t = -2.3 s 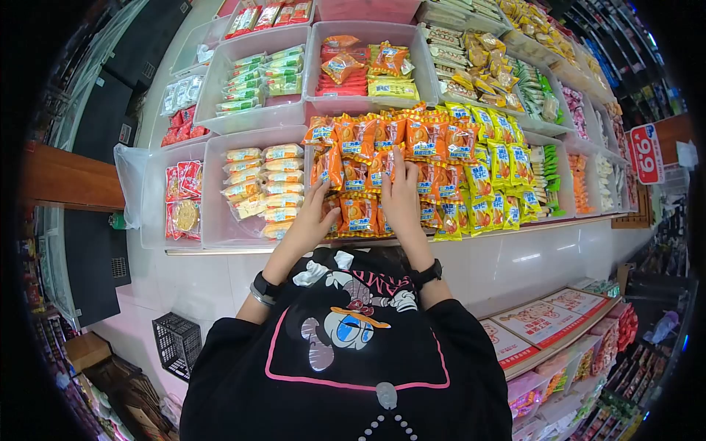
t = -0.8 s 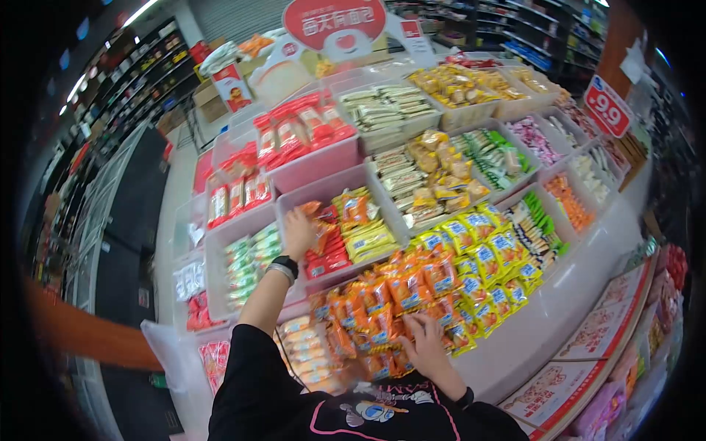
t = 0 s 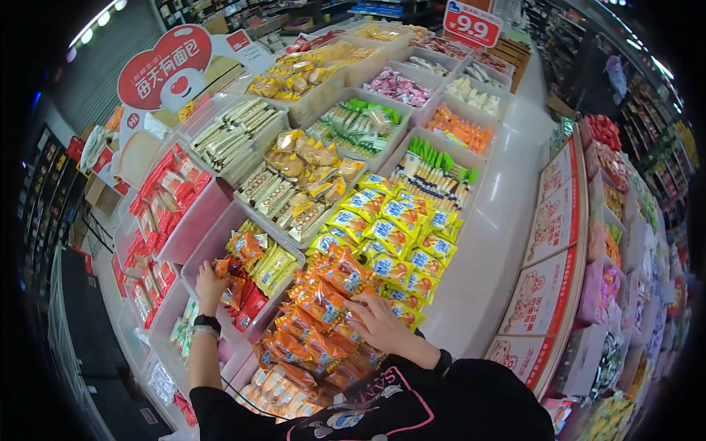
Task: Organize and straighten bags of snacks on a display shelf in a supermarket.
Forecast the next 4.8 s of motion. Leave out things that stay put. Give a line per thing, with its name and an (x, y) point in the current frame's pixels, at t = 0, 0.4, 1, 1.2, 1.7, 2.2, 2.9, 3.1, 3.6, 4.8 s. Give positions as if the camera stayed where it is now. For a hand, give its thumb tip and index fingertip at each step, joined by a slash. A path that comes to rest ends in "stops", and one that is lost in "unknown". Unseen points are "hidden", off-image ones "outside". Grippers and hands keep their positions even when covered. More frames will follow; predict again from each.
orange snack packet: (225, 267) (324, 340) (422, 297) (435, 291) (432, 280) (430, 302) (380, 330) (395, 312) (415, 315) (333, 277)
orange snack packet: (235, 290) (235, 290) (235, 290) (232, 281) (233, 287) (223, 298) (293, 418) (313, 414) (344, 419) (319, 421)
left hand: (223, 278)/(210, 263) (308, 350)/(306, 318) (251, 294)/(232, 273) (230, 286)/(223, 276) (242, 295)/(220, 280) (221, 314)/(209, 301) (274, 430)/(259, 423) (289, 422)/(276, 416) (338, 422)/(321, 409) (318, 426)/(300, 420)
right hand: (350, 322)/(348, 301) (349, 330)/(343, 322) (419, 301)/(418, 290) (431, 292)/(429, 285) (425, 285)/(425, 277) (416, 318)/(422, 294) (385, 338)/(389, 311) (399, 321)/(405, 294) (425, 305)/(420, 295) (328, 288)/(328, 257)

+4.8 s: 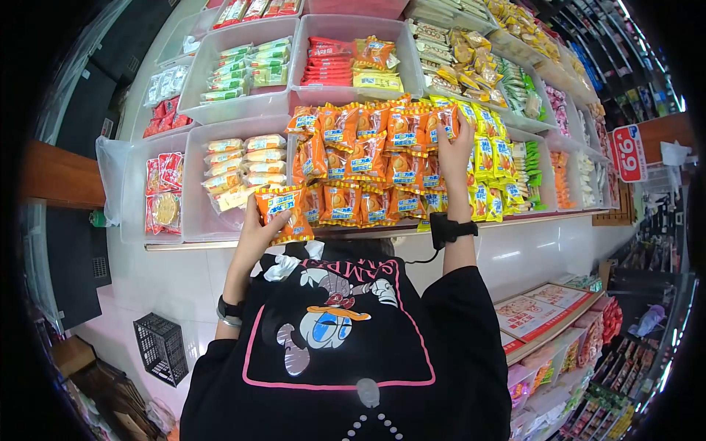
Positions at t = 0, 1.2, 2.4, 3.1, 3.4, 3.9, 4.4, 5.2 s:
orange snack packet: (284, 213) (372, 183) (474, 165) (481, 157) (492, 191) (457, 199) (406, 177) (363, 211)
orange snack packet: (375, 53) (375, 53) (381, 61) (367, 67) (382, 59) (274, 165) (275, 196) (344, 203)
left hand: (287, 210)/(273, 191) (353, 187)/(350, 179) (378, 48)/(401, 34) (367, 63)/(381, 51) (383, 59)/(387, 41) (259, 159)/(255, 140) (261, 187)/(264, 176) (334, 191)/(336, 183)
right hand: (436, 122)/(458, 108) (360, 195)/(368, 170) (464, 173)/(478, 170) (470, 163)/(484, 159) (479, 195)/(492, 188) (450, 200)/(463, 193) (397, 181)/(407, 171) (362, 212)/(361, 191)

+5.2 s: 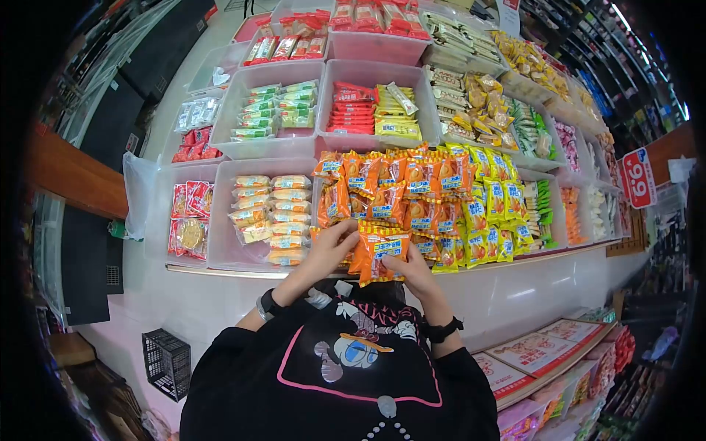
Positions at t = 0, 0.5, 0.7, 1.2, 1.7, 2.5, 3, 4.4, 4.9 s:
orange snack packet: (383, 254) (413, 233) (412, 229) (416, 225) (419, 227) (368, 220) (430, 231) (368, 247) (365, 239)
orange snack packet: (365, 245) (394, 236) (394, 232) (396, 228) (400, 228) (330, 217) (322, 243) (331, 240) (335, 236)
left hand: (357, 234)/(359, 227) (346, 223)/(326, 187) (344, 221)/(328, 185) (317, 168)/(305, 155) (330, 169)/(327, 155) (338, 223)/(331, 195) (319, 232)/(313, 227) (335, 245)/(318, 213) (349, 255)/(354, 230)
right hand: (382, 254)/(381, 235) (414, 239)/(418, 224) (413, 235)/(419, 222) (417, 230)/(423, 215) (420, 233)/(426, 219) (362, 223)/(371, 196) (429, 232)/(435, 220) (378, 244)/(377, 240) (381, 243)/(386, 241)

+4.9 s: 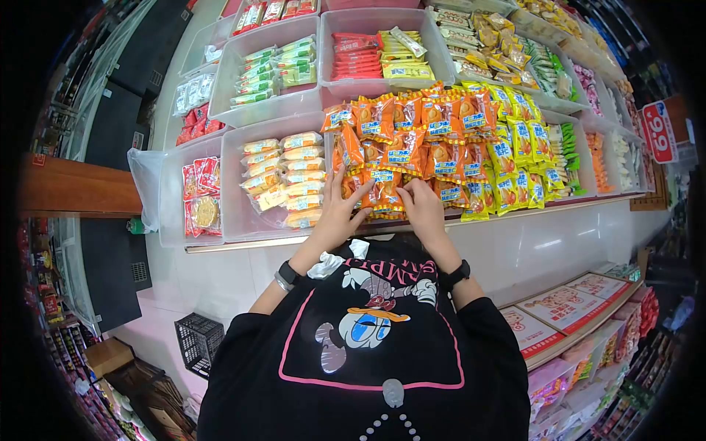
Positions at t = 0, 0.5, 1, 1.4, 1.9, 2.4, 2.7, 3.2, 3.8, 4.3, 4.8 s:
left hand: (369, 208)/(372, 180) (367, 207)/(349, 164) (372, 207)/(366, 155) (371, 203)/(361, 148) (376, 162)/(340, 131) (369, 157)/(341, 128) (367, 156)/(339, 129) (365, 152)/(340, 127) stops
right hand: (403, 192)/(408, 189) (372, 204)/(375, 178) (375, 196)/(369, 171) (375, 190)/(368, 168) (360, 214)/(357, 193) (358, 207)/(357, 189) stops

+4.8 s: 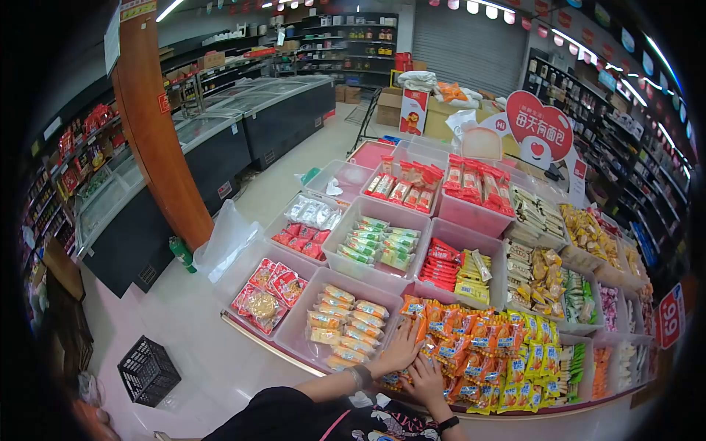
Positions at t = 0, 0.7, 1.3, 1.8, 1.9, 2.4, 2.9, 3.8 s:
left hand: (424, 339)/(415, 316) (414, 360)/(409, 332) (412, 369)/(409, 334) (406, 375)/(403, 345) (407, 374)/(403, 346) (430, 338)/(428, 312) (431, 335)/(441, 319) (426, 322)/(425, 303)
right hand: (402, 375)/(409, 361) (421, 388)/(426, 372) (431, 385)/(431, 370) (433, 391)/(436, 377) (436, 394)/(442, 382) (457, 362)/(468, 359) (478, 353)/(479, 353) (423, 352)/(438, 334)

